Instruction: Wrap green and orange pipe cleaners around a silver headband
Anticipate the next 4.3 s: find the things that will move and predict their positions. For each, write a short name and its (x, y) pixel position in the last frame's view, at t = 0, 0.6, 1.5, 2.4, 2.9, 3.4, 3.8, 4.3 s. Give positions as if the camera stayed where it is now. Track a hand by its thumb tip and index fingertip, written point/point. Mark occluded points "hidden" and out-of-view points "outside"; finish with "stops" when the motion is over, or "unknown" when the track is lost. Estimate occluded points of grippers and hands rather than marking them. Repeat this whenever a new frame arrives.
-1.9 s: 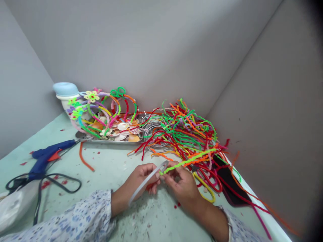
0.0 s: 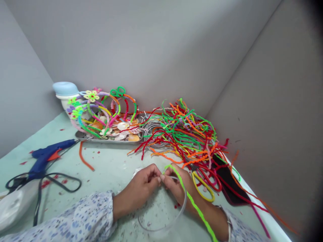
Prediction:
silver headband with an orange-wrapped end: (181, 212) (179, 201) (180, 218) (176, 218) (173, 215) (179, 218) (174, 219) (179, 217)
neon green pipe cleaner: (192, 200) (196, 192) (191, 200) (182, 193) (178, 192) (182, 192) (176, 180) (171, 136)
left hand: (162, 179)/(161, 182) (163, 175)/(159, 177) (162, 173)/(158, 179) (159, 173)/(156, 181) (159, 175)/(155, 180) (163, 170)/(158, 178) (164, 172)/(158, 180) (162, 170)/(158, 178)
right hand: (162, 175)/(166, 179) (164, 175)/(164, 175) (163, 177)/(163, 177) (163, 179)/(162, 179) (164, 180)/(162, 181) (164, 177)/(163, 175) (160, 181)/(158, 161) (164, 177)/(163, 169)

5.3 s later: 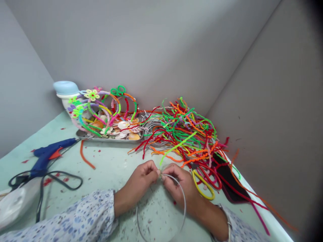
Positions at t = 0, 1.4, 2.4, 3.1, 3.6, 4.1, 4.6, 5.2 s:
silver headband with an orange-wrapped end: (184, 216) (187, 211) (189, 212) (189, 214) (183, 214) (145, 173) stops
neon green pipe cleaner: (174, 148) (175, 141) (181, 149) (182, 159) (187, 170) (181, 154) stops
left hand: (161, 172)/(157, 177) (157, 170)/(159, 168) (157, 171)/(164, 167) (157, 173)/(164, 170) (155, 168)/(160, 171) (154, 161)/(152, 164) (159, 166)/(157, 166) (160, 168)/(158, 171)
right hand: (164, 177)/(163, 179) (169, 166)/(169, 169) (170, 167)/(170, 171) (170, 168)/(169, 171) (169, 170)/(167, 166) (162, 171)/(157, 169) (164, 168)/(162, 168) (164, 171)/(162, 171)

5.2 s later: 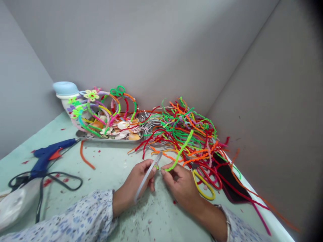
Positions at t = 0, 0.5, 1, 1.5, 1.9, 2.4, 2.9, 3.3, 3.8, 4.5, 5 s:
silver headband with an orange-wrapped end: (146, 175) (152, 176) (149, 174) (154, 183) (163, 185) (169, 187) (180, 204) (187, 214) (192, 217) (188, 213) (188, 211)
neon green pipe cleaner: (180, 153) (179, 153) (170, 150) (177, 158) (182, 166) (180, 163) (187, 172) (191, 176) (191, 177) (182, 177) (183, 177)
left hand: (160, 168)/(158, 172) (160, 167)/(159, 170) (161, 169)/(159, 175) (162, 171)/(159, 178) (164, 172)/(162, 178) (162, 174)/(160, 179) (162, 182)/(161, 180) (160, 176)/(159, 179) (159, 176)/(160, 178) (161, 172)/(158, 179) (161, 168)/(154, 180)
right hand: (164, 171)/(161, 171) (164, 170)/(161, 169) (165, 172)/(161, 172) (164, 170)/(161, 165) (165, 169)/(161, 165) (166, 170)/(161, 167) (166, 170)/(163, 170) (167, 171)/(164, 172) (167, 170)/(165, 172) (166, 170)/(164, 176) (167, 169)/(164, 172)

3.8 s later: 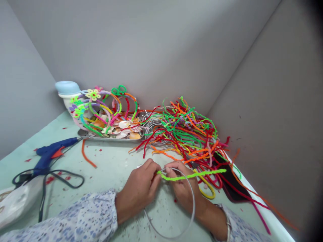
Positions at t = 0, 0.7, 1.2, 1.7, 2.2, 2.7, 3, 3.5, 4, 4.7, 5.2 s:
silver headband with an orange-wrapped end: (193, 215) (189, 210) (188, 209) (193, 211) (192, 218) (194, 213) (190, 197) (174, 156) (174, 169) (161, 146) (169, 149)
neon green pipe cleaner: (192, 175) (183, 175) (183, 176) (184, 172) (187, 181) (185, 173) (182, 163) (166, 143) (182, 173) (164, 179) (188, 177)
left hand: (159, 175)/(161, 177) (161, 170)/(159, 178) (162, 167)/(155, 178) (162, 164)/(158, 175) (163, 166)/(158, 177) (161, 166)/(159, 170) (155, 163)/(155, 166) (153, 154)/(152, 154) (163, 175)/(166, 177) (152, 161)/(154, 163) (157, 164)/(159, 168)
right hand: (168, 169)/(166, 171) (167, 168)/(165, 174) (168, 168)/(165, 171) (169, 166)/(166, 168) (168, 171)/(163, 173) (169, 166)/(166, 162) (170, 160)/(168, 156) (185, 157)/(181, 159) (181, 161)/(175, 168) (162, 174)/(157, 178) (162, 174)/(160, 170)

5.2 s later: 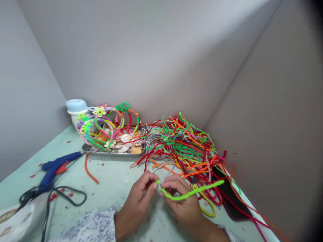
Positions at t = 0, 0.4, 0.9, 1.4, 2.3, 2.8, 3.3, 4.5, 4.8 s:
neon green pipe cleaner: (187, 196) (200, 215) (191, 194) (180, 175) (178, 171) (169, 163) (168, 166) (169, 171) (169, 171)
left hand: (158, 182)/(160, 185) (160, 187)/(163, 193) (161, 192)/(164, 195) (163, 196)/(163, 198) (161, 192)/(163, 194) (161, 192)/(163, 196) (161, 191)/(163, 193) (161, 191)/(166, 190) (160, 191)/(165, 190)
right hand: (163, 192)/(161, 188) (173, 196)/(164, 194) (169, 193)/(165, 188) (168, 191)/(167, 195) (172, 192)/(165, 190) (171, 192)/(163, 188) (170, 191)/(163, 186) (172, 188)/(168, 185) (171, 188)/(167, 185)

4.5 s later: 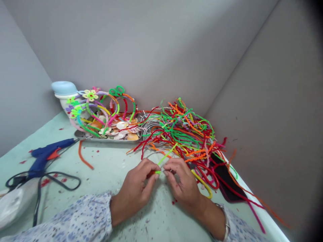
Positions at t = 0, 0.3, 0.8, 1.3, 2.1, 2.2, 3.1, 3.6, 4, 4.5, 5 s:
silver headband with an orange-wrapped end: (164, 152) (164, 152) (165, 154) (172, 158) (154, 144) (154, 144) (177, 161) (171, 159) (167, 156) stops
neon green pipe cleaner: (166, 155) (166, 156) (166, 158) (167, 155) (161, 182) (160, 184) (161, 193) (171, 185) (176, 185) (178, 184) (177, 187)
left hand: (157, 176)/(162, 174) (156, 175)/(162, 174) (157, 173)/(160, 175) (155, 170)/(159, 169) (153, 167)/(156, 170) (153, 168)/(156, 172) (158, 175)/(162, 180) (158, 175)/(163, 177) (158, 176)/(164, 179) (158, 176)/(165, 180) (159, 178)/(161, 181)
right hand: (169, 172)/(165, 169) (168, 172)/(164, 169) (171, 173)/(166, 166) (160, 182)/(157, 171) (168, 188)/(161, 182) (170, 191)/(161, 187) (168, 186)/(159, 185) (170, 178)/(164, 178) (169, 175)/(165, 175) (163, 173)/(165, 173) (161, 176)/(163, 174)

